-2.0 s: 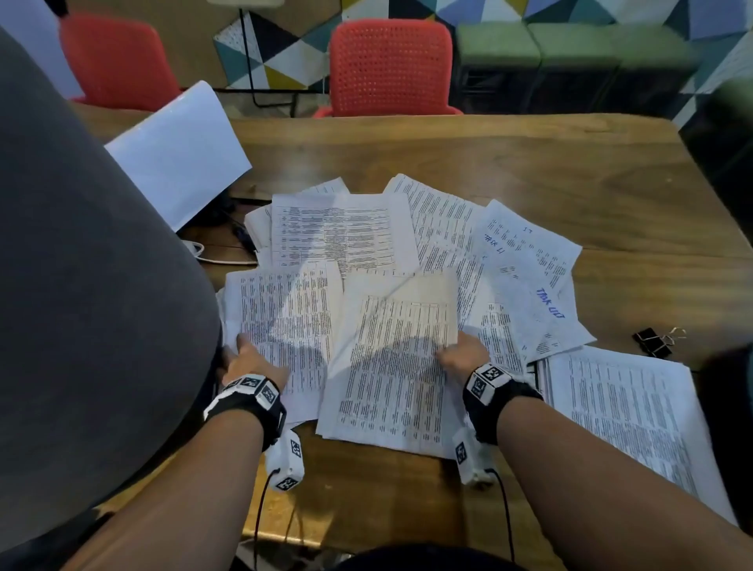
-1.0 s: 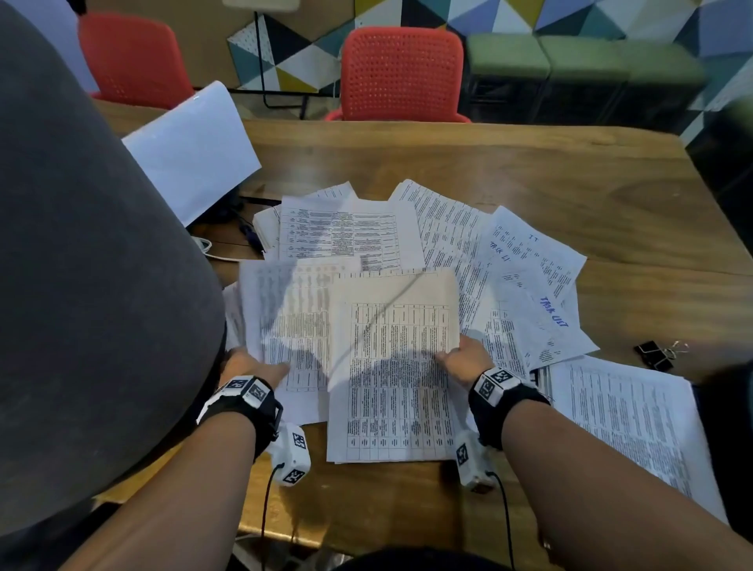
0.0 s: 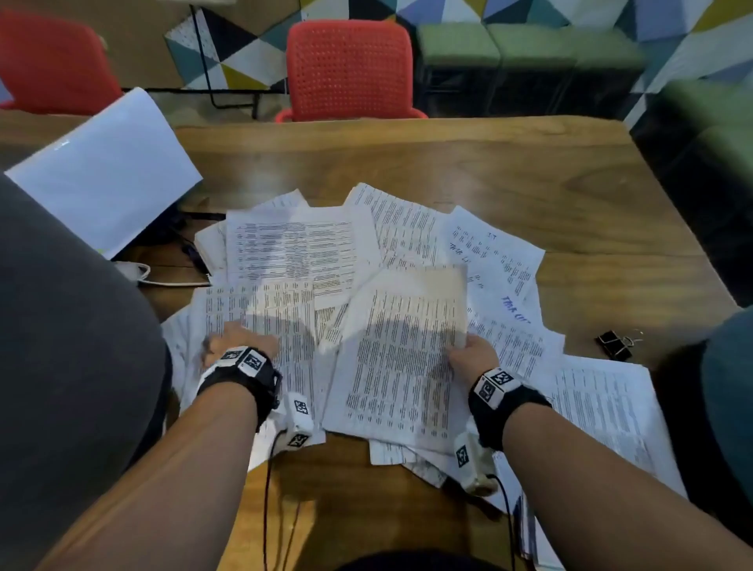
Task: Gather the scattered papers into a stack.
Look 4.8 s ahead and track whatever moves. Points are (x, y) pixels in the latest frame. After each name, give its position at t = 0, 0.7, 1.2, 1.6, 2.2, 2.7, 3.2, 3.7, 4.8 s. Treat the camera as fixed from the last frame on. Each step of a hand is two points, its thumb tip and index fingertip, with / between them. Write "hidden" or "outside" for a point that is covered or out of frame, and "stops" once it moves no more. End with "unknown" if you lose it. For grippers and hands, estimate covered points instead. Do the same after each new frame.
bunch of printed sheets: (398, 356) (414, 354) (458, 368) (460, 350) (394, 338) (352, 376) (391, 345) (422, 353) (379, 333)
printed sheet: (256, 336) (262, 351) (262, 359) (269, 336) (302, 316) hidden hidden hidden hidden
left hand: (275, 338)/(237, 326) (271, 349)/(206, 343) (253, 378)/(190, 355) (212, 345)/(207, 338) (293, 315)/(287, 322) (309, 371)/(280, 354) (343, 334)/(330, 333) (376, 342)/(365, 326) (332, 343)/(313, 335)
right hand: (449, 346)/(451, 351) (465, 345)/(462, 346) (520, 387)/(522, 374) (530, 350)/(520, 351) (475, 327)/(484, 293) (450, 358)/(462, 339) (472, 362)/(471, 364) (483, 365)/(482, 363) (528, 326)/(526, 326)

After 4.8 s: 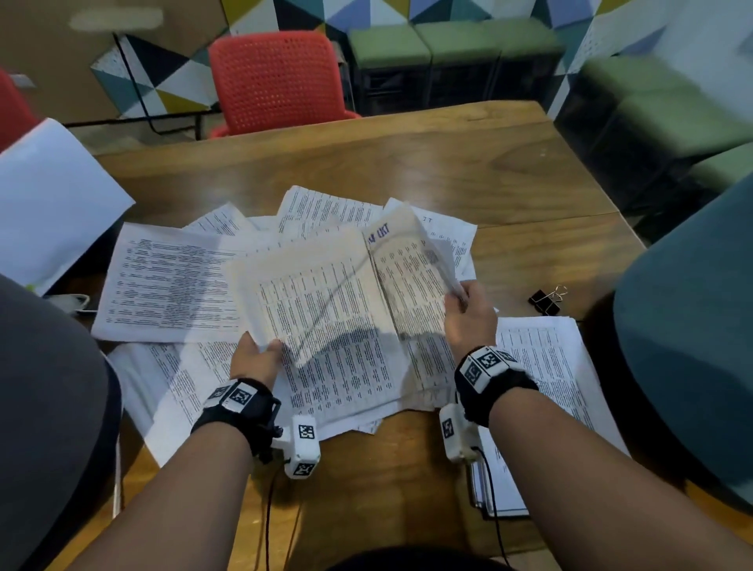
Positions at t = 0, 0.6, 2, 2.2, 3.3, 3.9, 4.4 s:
bunch of printed sheets: (324, 324) (331, 278) (249, 226) (261, 216) (320, 260) (449, 315) (513, 410)
sheet headed Task List: (414, 294) (390, 169) hidden hidden hidden hidden hidden
left hand: (276, 340)/(260, 335) (273, 290)/(277, 277) (208, 234)/(214, 241) (216, 224)/(201, 211) (273, 273)/(250, 247) (402, 310)/(398, 254) (484, 399)/(481, 385)
right hand: (452, 293)/(452, 293) (460, 213)/(465, 214) (333, 302)/(323, 212) (341, 246)/(334, 217) (383, 253)/(379, 225) (525, 302)/(531, 268) (589, 389)/(583, 383)

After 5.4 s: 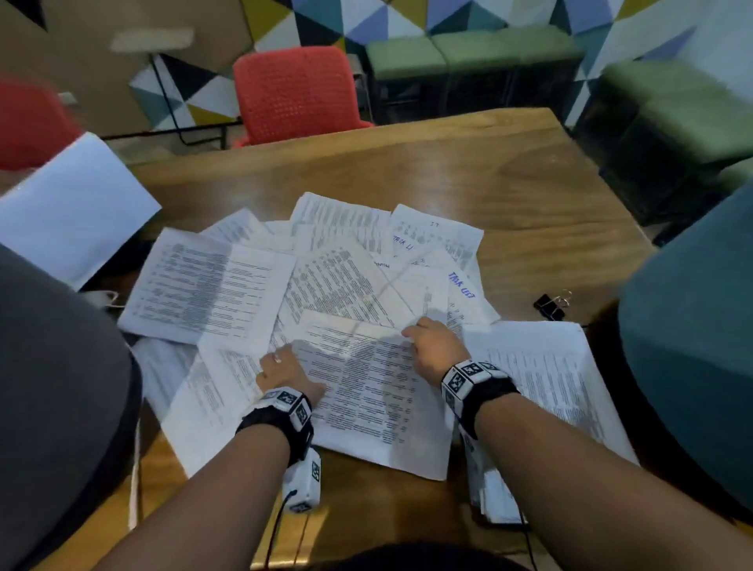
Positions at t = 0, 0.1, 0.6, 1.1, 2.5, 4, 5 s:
printed table sheet: (209, 291) (209, 291) (203, 293) (211, 290) (239, 335) hidden hidden
printed table sheet: (371, 389) (362, 391) (328, 324) (338, 311) (334, 326) (372, 319) (316, 285)
left hand: (323, 383)/(287, 348) (313, 401)/(275, 365) (227, 345)/(210, 340) (218, 331)/(212, 332) (229, 362)/(217, 357) (319, 328)/(308, 302) (283, 327)/(252, 292)
right hand: (419, 348)/(404, 333) (406, 354)/(390, 322) (386, 306)/(395, 295) (397, 314)/(394, 307) (375, 317)/(381, 318) (423, 351)/(442, 318) (370, 306)/(385, 257)

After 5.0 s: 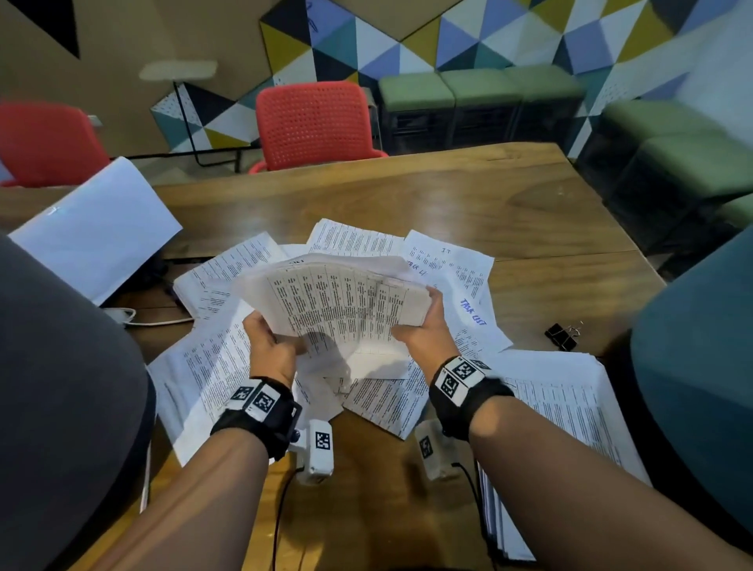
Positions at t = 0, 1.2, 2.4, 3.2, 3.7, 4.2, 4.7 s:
printed table sheet: (339, 308) (330, 306) (526, 442) (569, 400) stops
printed sheet: hidden hidden (358, 312) (358, 312) (358, 312) (348, 323) (366, 362)
sheet marked IT: (449, 261) (449, 261) (449, 261) (449, 261) (449, 261) (413, 284) (440, 279)
left hand: (305, 349)/(276, 314) (297, 312)/(283, 287) (501, 427)/(497, 413) (316, 354)/(290, 328) (303, 355)/(278, 349) (303, 402)/(282, 395) (317, 433)/(290, 429)
right hand: (392, 332)/(409, 285) (372, 309)/(407, 251) (611, 423)/(606, 406) (465, 325)/(468, 306) (446, 327)/(462, 295) (409, 353)/(411, 341) (412, 332)/(418, 347)

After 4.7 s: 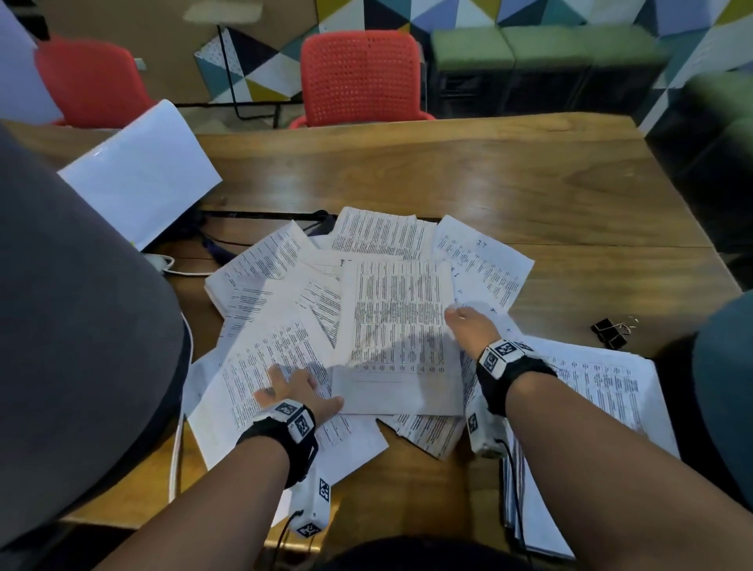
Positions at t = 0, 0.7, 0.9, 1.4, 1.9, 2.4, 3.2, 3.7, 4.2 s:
printed sheet: (398, 336) (343, 383) (328, 379) (369, 377) (357, 446) (343, 451) (396, 363) (374, 356) (382, 352)
sheet headed Task List: hidden hidden hidden (281, 443) (270, 398) (265, 388) (360, 280) hidden hidden
left hand: (342, 399)/(315, 391) (239, 405)/(206, 376) (245, 377)/(238, 359) (260, 380)/(249, 341) (264, 389)/(240, 355) (258, 371)/(248, 359) (267, 349)/(266, 338) (264, 310)/(259, 298) (233, 313)/(245, 299)
right hand: (448, 310)/(453, 327) (381, 360)/(386, 364) (362, 366)/(367, 356) (410, 345)/(410, 338) (379, 392)/(361, 382) (362, 393)/(351, 371) (431, 315)/(432, 302) (409, 308)/(407, 295) (411, 308)/(413, 302)

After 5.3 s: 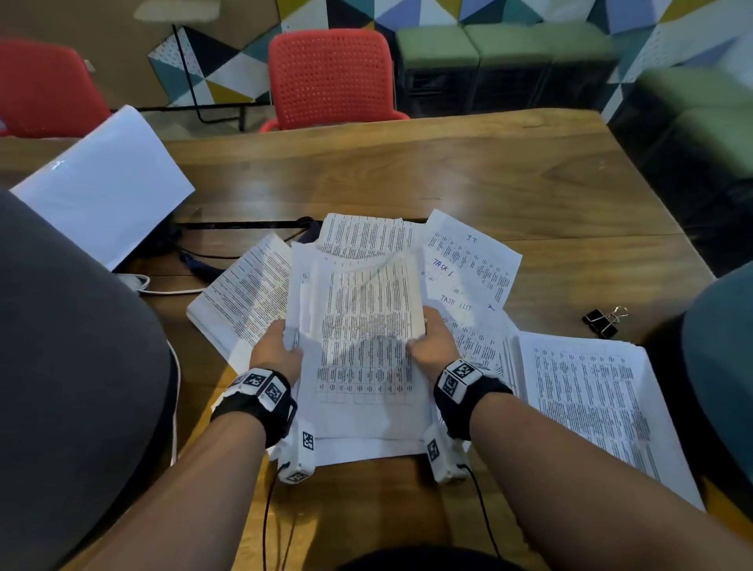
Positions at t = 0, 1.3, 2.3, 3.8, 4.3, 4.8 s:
printed sheet: (367, 347) (322, 275) (471, 331) (597, 397) stops
sheet headed Task List: (480, 336) (480, 336) hidden (482, 389) (418, 352) (370, 283)
left hand: (296, 345)/(290, 327) (278, 291)/(245, 269) (417, 333)/(428, 291) (391, 382)/(384, 347) (360, 339)/(350, 330) (325, 302)/(317, 306)
right hand: (415, 343)/(413, 310) (385, 288)/(400, 237) (555, 337)/(537, 303) (515, 367)/(503, 361) (465, 356)/(456, 342) (474, 321)/(477, 294)

